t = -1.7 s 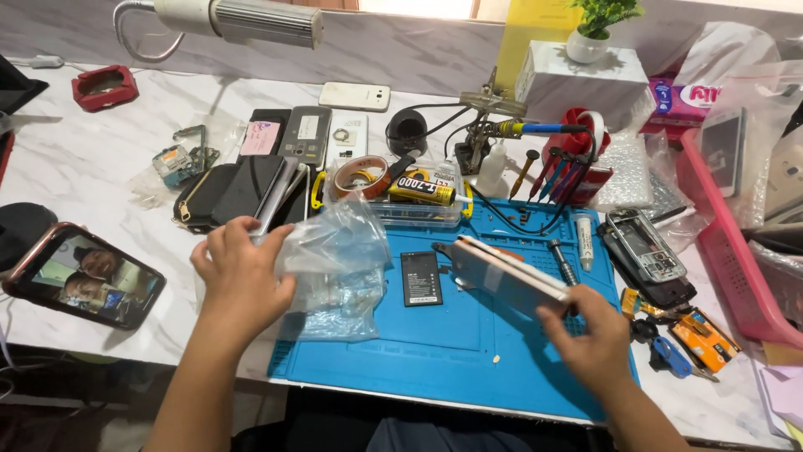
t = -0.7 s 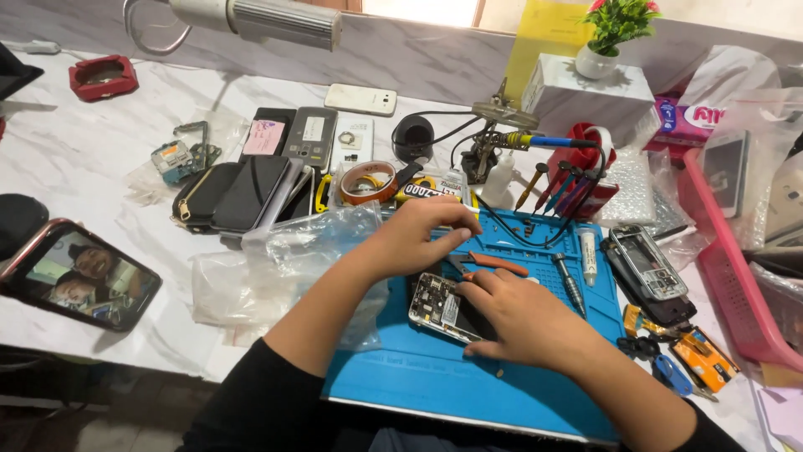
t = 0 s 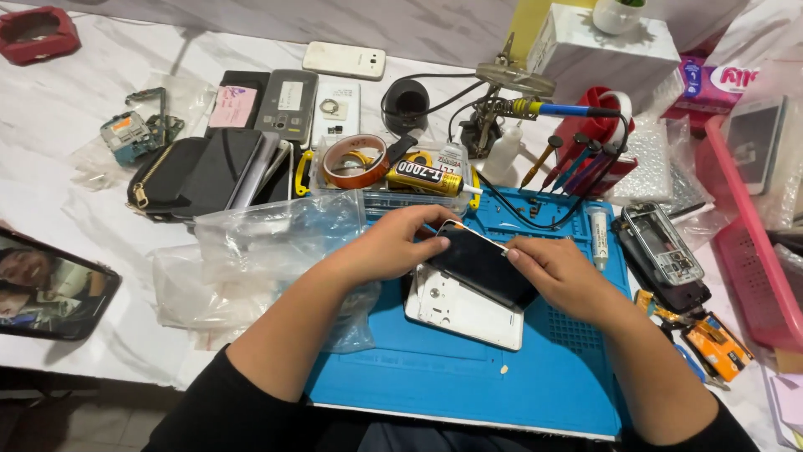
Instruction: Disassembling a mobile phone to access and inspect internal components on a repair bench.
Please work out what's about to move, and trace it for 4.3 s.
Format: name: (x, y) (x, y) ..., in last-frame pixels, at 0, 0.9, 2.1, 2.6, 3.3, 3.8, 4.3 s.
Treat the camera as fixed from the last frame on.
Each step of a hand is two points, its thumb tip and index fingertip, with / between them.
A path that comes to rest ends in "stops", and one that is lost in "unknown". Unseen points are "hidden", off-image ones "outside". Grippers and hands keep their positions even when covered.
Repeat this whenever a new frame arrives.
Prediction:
phone body with exposed circuit board: (483, 264) (464, 231) (420, 180) (431, 189) (440, 195) stops
white phone back cover: (474, 321) (474, 321) (462, 307) (479, 316) (512, 338) (506, 325) (506, 325)
white plastic phone midframe: (452, 301) (452, 301) (451, 298) (470, 305) (494, 311) (528, 290) (521, 314)
left hand: (447, 239)/(459, 224) (497, 253)/(449, 191) (376, 160)/(444, 150) (391, 171)/(451, 170) (399, 181)/(460, 183) stops
right hand: (514, 252)/(503, 264) (487, 262)/(489, 248) (468, 342)/(468, 284) (477, 342)/(463, 281) (467, 333)/(482, 286) (525, 247)/(514, 238) (510, 277)/(508, 276)

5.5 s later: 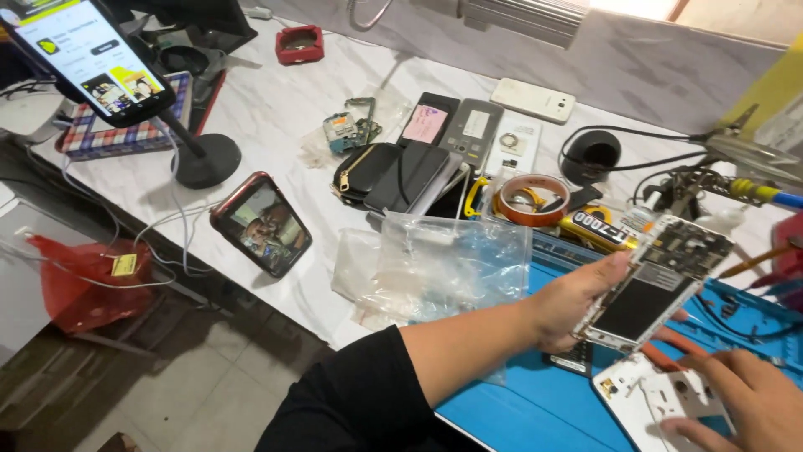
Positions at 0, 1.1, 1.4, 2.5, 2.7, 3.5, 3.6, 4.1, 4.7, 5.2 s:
phone body with exposed circuit board: (659, 284) (654, 259) (684, 273) (621, 277) (619, 275) (628, 347) (633, 330) (583, 319) (610, 302) (639, 338)
white plastic phone midframe: (671, 402) (672, 383) (659, 393) (682, 383) (681, 384) (710, 351) (770, 351) (779, 350) outside (704, 338)
left hand: (627, 252)/(672, 275) (652, 298)/(650, 218) (679, 312)/(670, 227) (656, 268)/(603, 233) (646, 260)/(594, 231) (635, 293)/(639, 277) (626, 278)/(628, 261) (564, 231)/(611, 246) (576, 234)/(635, 255) (607, 264)/(675, 270)
right hand: (660, 418)/(670, 360) (664, 416)/(659, 337) (661, 430)/(668, 344) (676, 438)/(675, 365) (689, 440)/(679, 375) (711, 389)/(712, 333) (789, 400)/(750, 336) outside/(726, 345) outside (677, 387)/(723, 339)

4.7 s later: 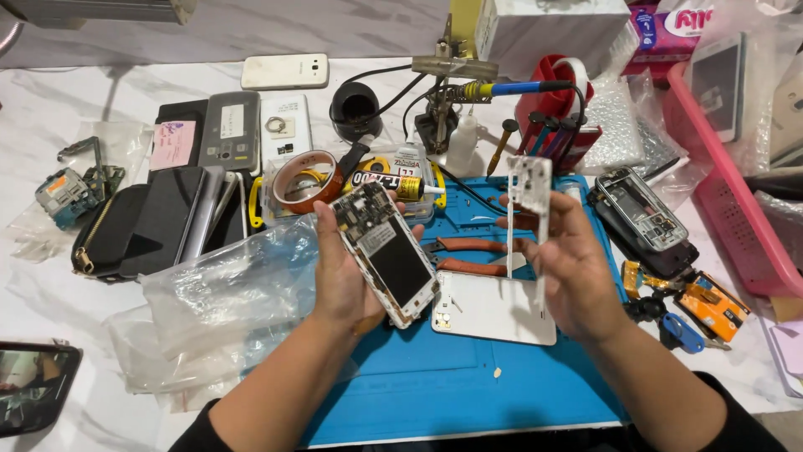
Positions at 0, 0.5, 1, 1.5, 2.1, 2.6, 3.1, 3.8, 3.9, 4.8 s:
phone body with exposed circuit board: (385, 254) (411, 277) (421, 286) (441, 293) (442, 297) (437, 299) (432, 285) (462, 344) (463, 344) (458, 319)
white plastic phone midframe: (528, 213) (450, 253) (459, 253) (430, 274) (431, 277) (426, 280) (438, 276) (469, 345) (473, 348) (477, 328)
left hand: (317, 209)/(391, 198) (349, 227)/(417, 200) (359, 235)/(436, 214) (366, 257)/(433, 217) (360, 254)/(435, 218) (359, 253)/(432, 218) (415, 311)/(446, 229) (482, 349)/(494, 296) (481, 353)/(498, 299) (493, 323)/(486, 268)
right hand: (535, 248)/(525, 201) (449, 306)/(461, 246) (455, 303)/(471, 242) (428, 321)/(443, 259) (431, 327)/(447, 259) (426, 327)/(436, 263) (435, 330)/(450, 275) (507, 330)/(509, 288) (513, 325)/(516, 295) (491, 310)/(487, 315)

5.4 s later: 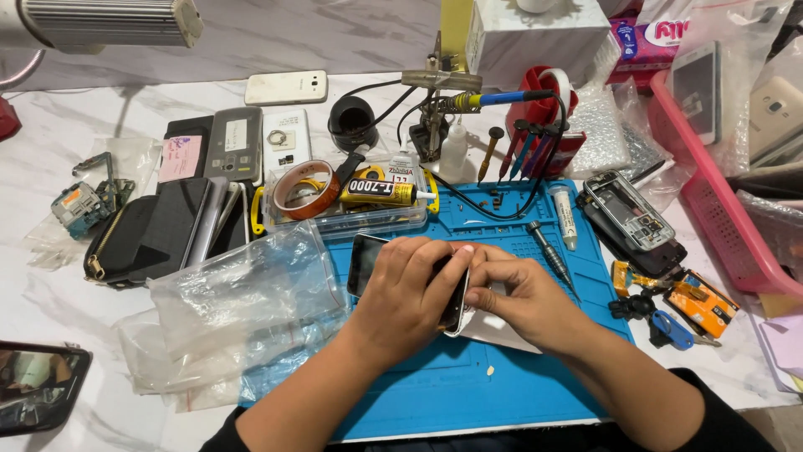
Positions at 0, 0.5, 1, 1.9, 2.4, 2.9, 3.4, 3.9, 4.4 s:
phone body with exposed circuit board: (389, 274) (420, 287) (396, 274) (424, 303) (451, 321) (423, 302) (409, 302) (408, 298) (439, 322)
white plastic phone midframe: (463, 308) (462, 302) (460, 287) (482, 285) (457, 268) (478, 306) (473, 287) (518, 243) (435, 301)
left hand: (455, 277)/(473, 250) (460, 293)/(466, 246) (314, 260)/(410, 203) (413, 282)/(451, 262) (466, 302)/(483, 283) (378, 228)/(451, 234) (329, 221)/(438, 223) (333, 215)/(429, 217) (372, 235)/(463, 247)
right hand: (457, 294)/(469, 311) (464, 288)/(468, 303) (467, 270)/(474, 274) (485, 286)/(484, 253) (479, 298)/(480, 288) (472, 335)/(462, 271) (478, 295)/(468, 279) (543, 242)/(541, 220) (447, 269)/(448, 244)

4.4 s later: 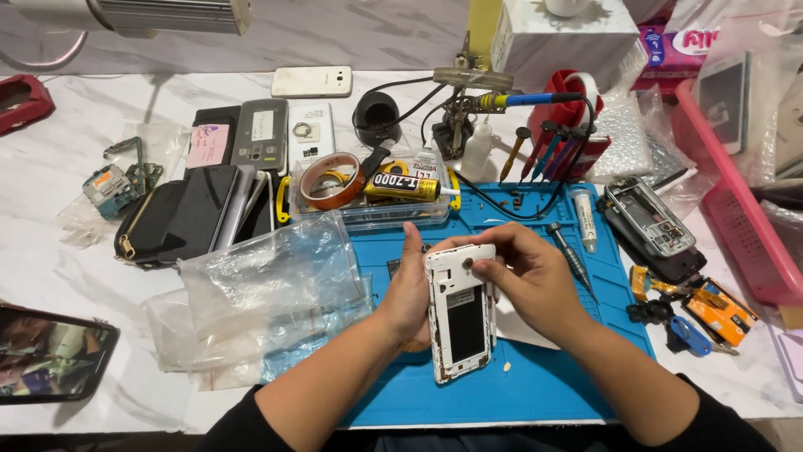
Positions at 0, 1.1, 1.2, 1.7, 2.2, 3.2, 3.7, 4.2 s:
phone body with exposed circuit board: (462, 316) (449, 293) (449, 293) (459, 296) (462, 301) (515, 292) (493, 275) (495, 251)
white plastic phone midframe: (459, 295) (441, 274) (442, 273) (448, 275) (462, 306) (520, 278) (489, 247) (491, 223)
left hand: (400, 228)/(487, 244) (445, 258)/(463, 225) (437, 255)/(458, 220) (459, 265)/(472, 230) (489, 310)/(496, 280) (487, 288)/(489, 266) (469, 257)/(469, 251) (479, 265)/(477, 268)
right hand: (473, 264)/(474, 240) (463, 288)/(483, 264) (466, 283)/(481, 272) (477, 284)/(489, 285) (500, 312)/(494, 286) (543, 283)/(535, 269) (529, 253)/(511, 252) (522, 247)/(508, 250)

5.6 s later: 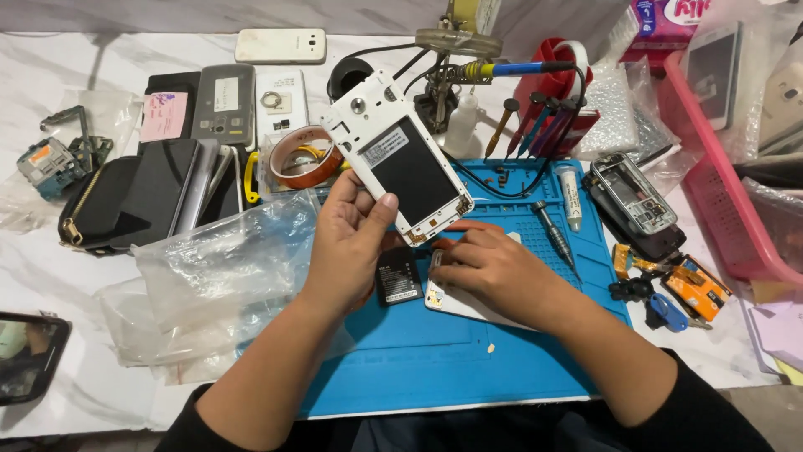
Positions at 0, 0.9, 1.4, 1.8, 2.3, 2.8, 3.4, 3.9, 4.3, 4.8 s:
phone body with exposed circuit board: (399, 163) (422, 182) (429, 187) (405, 169) (406, 173) stops
white plastic phone midframe: (383, 136) (407, 153) (417, 158) (392, 142) (394, 145) stops
small white speaker cover piece: (437, 281) (481, 248) (486, 249) (480, 256) (492, 269) (482, 265) stops
left hand: (393, 192)/(393, 170) (408, 212)/(413, 186) (415, 217)/(421, 191) (395, 201)/(400, 175) stops
right hand: (438, 277)/(436, 279) (485, 258)/(496, 264) (489, 257)/(507, 244) (476, 265)/(467, 256) (485, 297)/(479, 268) (487, 264)/(482, 285) (501, 263)/(480, 272) (488, 272)/(462, 261) (507, 276)/(461, 251) (490, 257)/(494, 283)

